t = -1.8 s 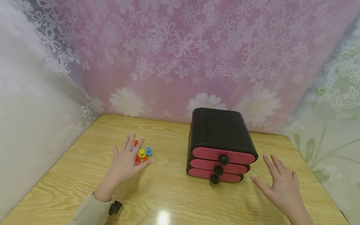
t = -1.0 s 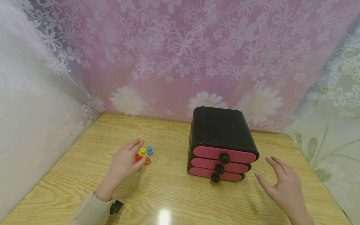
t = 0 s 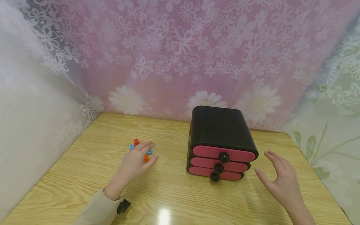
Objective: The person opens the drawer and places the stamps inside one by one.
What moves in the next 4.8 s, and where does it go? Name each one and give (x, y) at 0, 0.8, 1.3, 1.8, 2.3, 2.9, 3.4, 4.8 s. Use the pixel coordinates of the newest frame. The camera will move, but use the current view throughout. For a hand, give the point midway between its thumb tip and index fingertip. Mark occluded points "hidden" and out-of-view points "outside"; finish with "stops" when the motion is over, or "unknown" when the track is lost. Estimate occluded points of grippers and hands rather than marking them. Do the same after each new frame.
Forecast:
pink drawer with black knob: (224, 153) (224, 153) (224, 153) (224, 153) (224, 153) (224, 152) (224, 152) (227, 169)
left hand: (161, 150) (178, 156) (194, 161) (215, 164) (227, 160) (229, 157) (229, 157) (234, 182)
right hand: (262, 161) (257, 152) (252, 145) (249, 138) stops

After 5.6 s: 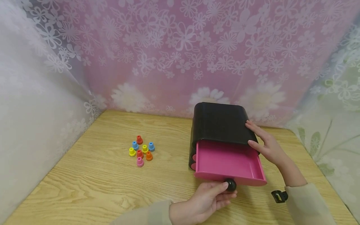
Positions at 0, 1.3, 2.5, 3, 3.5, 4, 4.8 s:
left hand: (234, 184) (195, 171) (142, 133) (142, 130) (143, 133) (144, 137) (144, 137)

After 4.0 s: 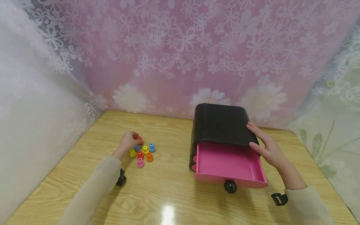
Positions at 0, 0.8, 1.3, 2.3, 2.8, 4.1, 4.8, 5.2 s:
red stamp: (140, 141) (140, 139) (143, 135) (156, 134) (167, 137) (211, 145) (229, 153) (235, 159)
left hand: (144, 138) (145, 138) (148, 133) (161, 133) (172, 136) (216, 145) (234, 153) (239, 160)

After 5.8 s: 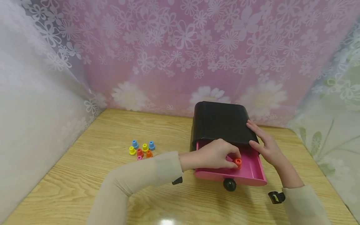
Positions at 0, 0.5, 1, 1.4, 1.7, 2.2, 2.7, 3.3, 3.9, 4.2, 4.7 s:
left hand: (241, 165) (241, 166) (243, 167) (238, 157) (227, 149) (204, 142) (182, 137) (155, 132) (140, 128) (139, 129) (140, 136)

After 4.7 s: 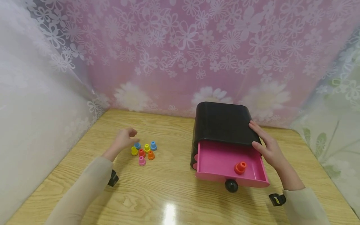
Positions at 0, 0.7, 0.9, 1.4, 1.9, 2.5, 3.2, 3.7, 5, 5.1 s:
blue stamp: (137, 146) (138, 144) (137, 145) (138, 144) (140, 136) (147, 129) (166, 131) (185, 137) (219, 156) (218, 157)
left hand: (142, 136) (143, 144) (143, 144) (143, 144) (146, 136) (153, 128) (171, 129) (190, 136) (224, 156) (223, 157)

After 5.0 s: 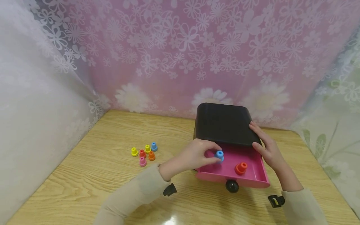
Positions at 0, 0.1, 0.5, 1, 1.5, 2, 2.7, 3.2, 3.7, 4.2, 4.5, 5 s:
pink drawer with black knob: (231, 169) (231, 169) (231, 169) (231, 169) (231, 169) (231, 169) (231, 169) (231, 169) (231, 166) (230, 157) (232, 154) (232, 150)
left hand: (224, 157) (224, 158) (224, 160) (224, 162) (224, 161) (235, 172) (241, 189) (239, 190) (239, 184) (236, 171) (234, 163) (233, 157)

